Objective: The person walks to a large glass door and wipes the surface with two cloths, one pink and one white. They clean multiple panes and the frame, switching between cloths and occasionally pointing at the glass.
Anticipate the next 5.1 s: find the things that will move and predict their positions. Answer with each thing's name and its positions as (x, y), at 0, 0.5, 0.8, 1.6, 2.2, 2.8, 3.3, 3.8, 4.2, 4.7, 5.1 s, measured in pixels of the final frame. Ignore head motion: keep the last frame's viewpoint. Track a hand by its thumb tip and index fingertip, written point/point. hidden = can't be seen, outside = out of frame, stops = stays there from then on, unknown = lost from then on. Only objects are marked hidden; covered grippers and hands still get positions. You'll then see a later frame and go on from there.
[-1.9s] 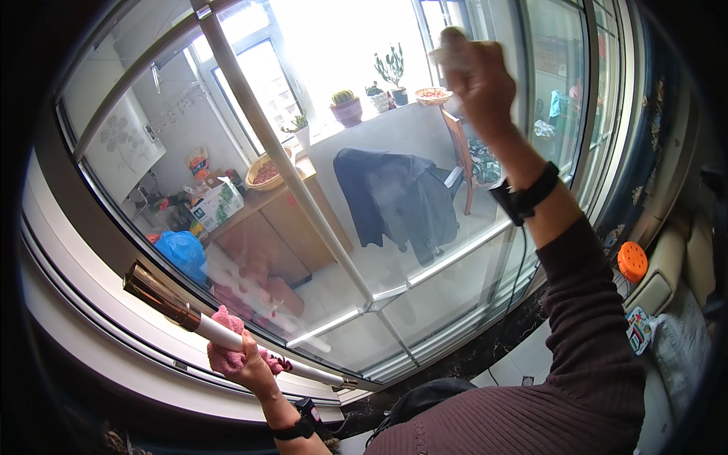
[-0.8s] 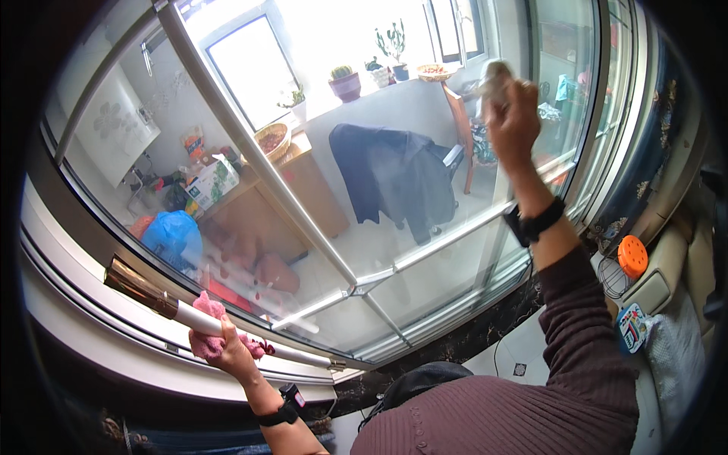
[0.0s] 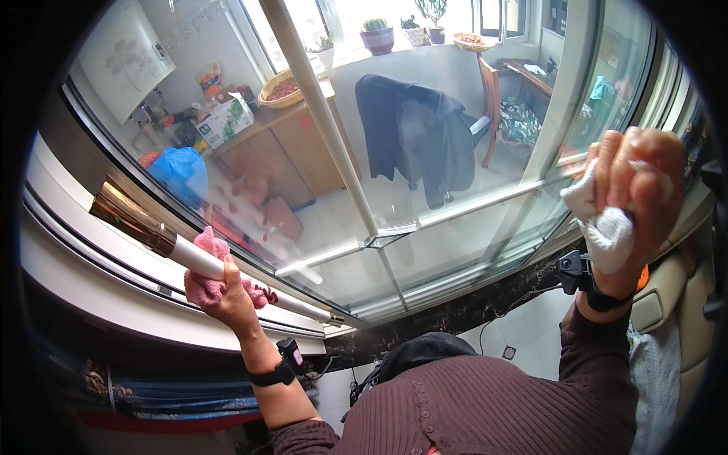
pink cloth: (209, 271) (209, 272) (209, 272) (210, 272) (210, 271) (210, 272) (206, 271) (192, 283) stops
white cloth: (601, 216) (608, 172) (503, 80) (491, 103) (484, 98) (502, 142) (389, 192) (597, 133) (549, 99) (605, 69) (562, 109)
left hand: (227, 257)/(208, 252) (225, 256)/(206, 251) (225, 256)/(207, 249) (224, 256)/(208, 251) (226, 255)/(207, 247) (228, 256)/(211, 246) (221, 255)/(203, 245) (201, 267)/(181, 272) (198, 270)/(179, 281) stops
right hand: (632, 179)/(615, 144) (660, 158)/(649, 123) (479, 100)/(508, 74) (495, 120)/(488, 102) (473, 121)/(477, 100) (497, 156)/(504, 139) (397, 205)/(387, 201) (590, 131)/(598, 123) (540, 118)/(551, 101) (599, 70)/(607, 60) (566, 125)/(571, 108)

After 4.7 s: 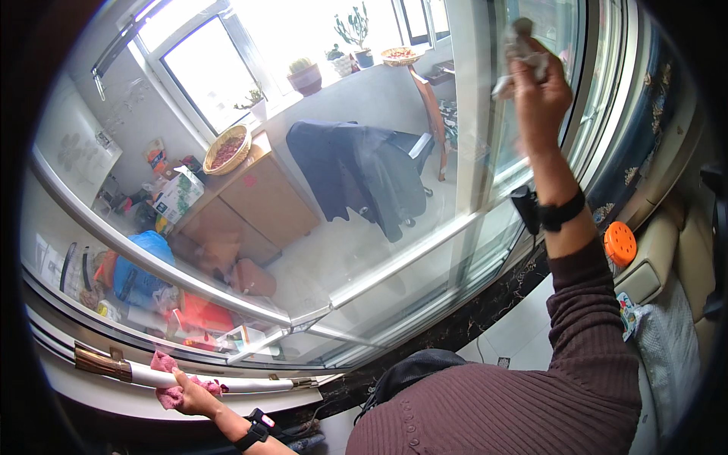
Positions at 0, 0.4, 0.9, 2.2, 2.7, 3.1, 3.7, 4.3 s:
pink cloth: (169, 382) (167, 380) (168, 384) (215, 404) (304, 374) (314, 372) (325, 365) (337, 359)
white cloth: (519, 57) (471, 129) (555, 127) (573, 89) (522, 56) (556, 59) (583, 54) (574, 101)
left hand: (171, 369)/(159, 377) (168, 366)/(159, 375) (165, 369)/(158, 380) (206, 389)/(201, 394) (302, 366)/(292, 364) (314, 363)/(299, 360) (326, 356)/(314, 356) (341, 350)/(330, 349)
right hand: (511, 60)/(519, 42) (483, 147)/(482, 125) (547, 126)/(555, 121) (567, 89)/(573, 81) (531, 76)/(528, 56) (557, 73)/(558, 60) (581, 64)/(583, 54) (570, 102)/(575, 93)

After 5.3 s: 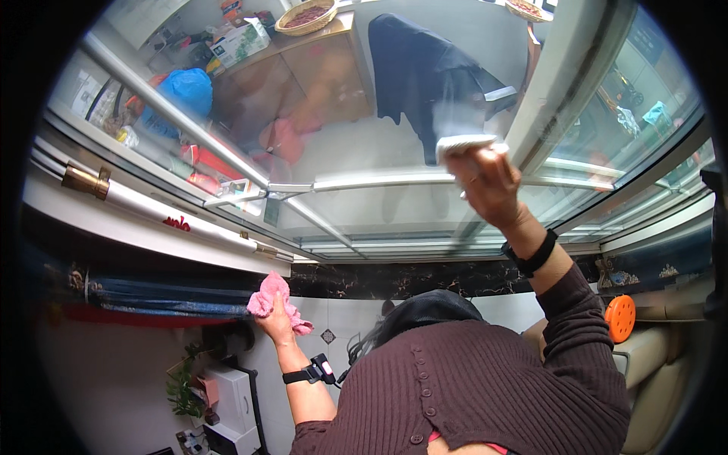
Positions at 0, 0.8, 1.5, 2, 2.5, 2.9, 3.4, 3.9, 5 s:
pink cloth: (274, 303) (251, 334) (240, 319) (235, 326) (239, 334) (233, 317) (232, 275) (252, 225) (264, 219)
white cloth: (469, 148) (343, 171) (305, 186) (261, 183) (263, 189) (258, 191) (267, 194) (271, 193) (254, 196)
left hand: (277, 292)/(267, 288) (251, 325)/(245, 325) (242, 310)/(236, 309) (236, 318)/(233, 318) (239, 327)/(236, 328) (234, 312)/(231, 308) (238, 263)/(229, 261) (253, 216)/(247, 202) (268, 212)/(242, 189)
right hand: (463, 166)/(454, 151) (352, 184)/(328, 173) (312, 195)/(291, 188) (267, 199)/(249, 192) (271, 200)/(257, 190) (265, 204)/(255, 193) (280, 206)/(264, 195) (282, 206)/(263, 191) (270, 205)/(248, 190)

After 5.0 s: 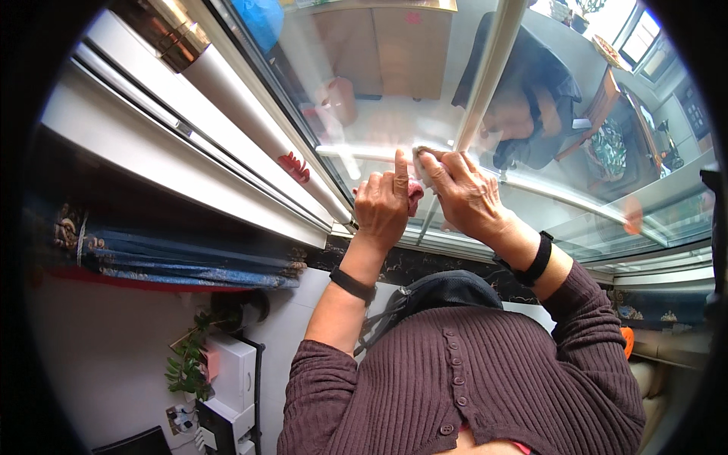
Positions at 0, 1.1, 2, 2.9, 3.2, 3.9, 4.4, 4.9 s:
pink cloth: (413, 193) (423, 195) (422, 191) (347, 238) (325, 240) (249, 216) (259, 119) (254, 100)
white cloth: (425, 163) (442, 166) (423, 154) (410, 158) (361, 91) (289, 143) (445, 161) (504, 165)
left hand: (411, 185)/(399, 146) (421, 186)/(405, 143) (420, 186)/(404, 149) (349, 225)/(338, 213) (332, 231)/(318, 223) (227, 200)/(228, 196) (271, 97)/(233, 92) (213, 106)/(241, 93)
right hand: (440, 181)/(425, 153) (453, 179)/(437, 150) (436, 173)/(419, 147) (420, 171)/(400, 148) (385, 122)/(358, 97) (283, 124)/(274, 89) (448, 168)/(440, 128) (517, 169)/(511, 134)

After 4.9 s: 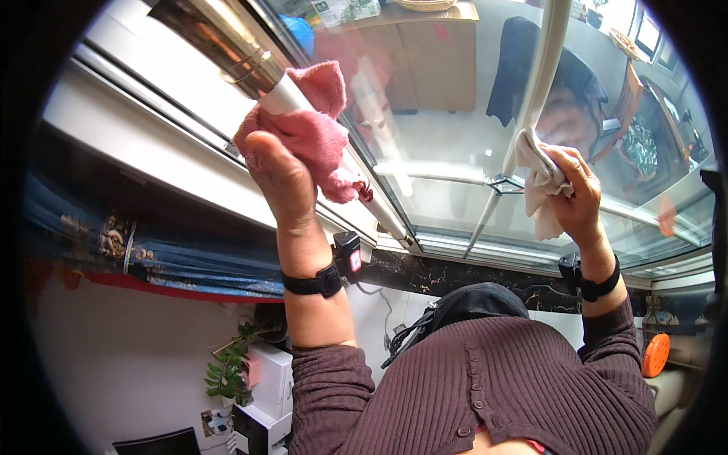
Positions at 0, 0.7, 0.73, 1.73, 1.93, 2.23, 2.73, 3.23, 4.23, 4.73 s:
pink cloth: (309, 127) (391, 201) (385, 196) (393, 192) (391, 190) (394, 191) (396, 194) (386, 195) (382, 197) (373, 196)
white cloth: (539, 177) (559, 182) (559, 182) (489, 146) (462, 182) (440, 195) (545, 209) (594, 208) (596, 193) (673, 186)
left hand: (273, 134)/(294, 119) (417, 203)/(398, 181) (413, 205)/(395, 176) (413, 198)/(376, 180) (411, 192)/(373, 177) (415, 194)/(382, 175) (420, 200)/(405, 176) (409, 196)/(395, 175) (402, 191)/(396, 182) (398, 192)/(390, 178)
right hand: (551, 180)/(544, 148) (566, 178)/(565, 148) (567, 179)/(565, 148) (498, 172)/(490, 153) (469, 196)/(465, 187) (445, 213)/(445, 209) (548, 216)/(547, 212) (599, 204)/(612, 201) (592, 201)/(609, 193) (670, 189)/(691, 182)

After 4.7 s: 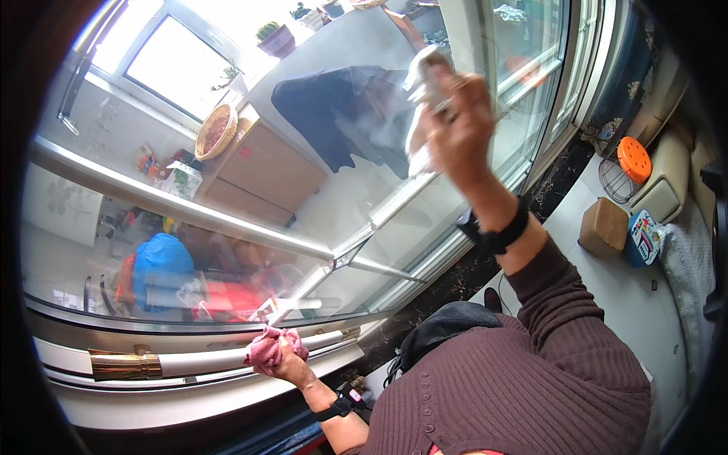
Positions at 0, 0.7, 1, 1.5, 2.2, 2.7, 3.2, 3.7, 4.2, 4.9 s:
white cloth: (424, 105) (414, 137) (413, 130) (413, 133) (410, 116) (412, 102) (422, 108) (456, 103) (455, 100) (373, 197)
right hand: (431, 107)/(431, 74) (419, 144)/(405, 100) (417, 141)/(405, 99) (416, 142)/(405, 99) (406, 118)/(408, 82) (412, 109)/(410, 79) (414, 114)/(413, 91) (454, 101)/(456, 70) (452, 99)/(456, 74) (378, 197)/(367, 187)

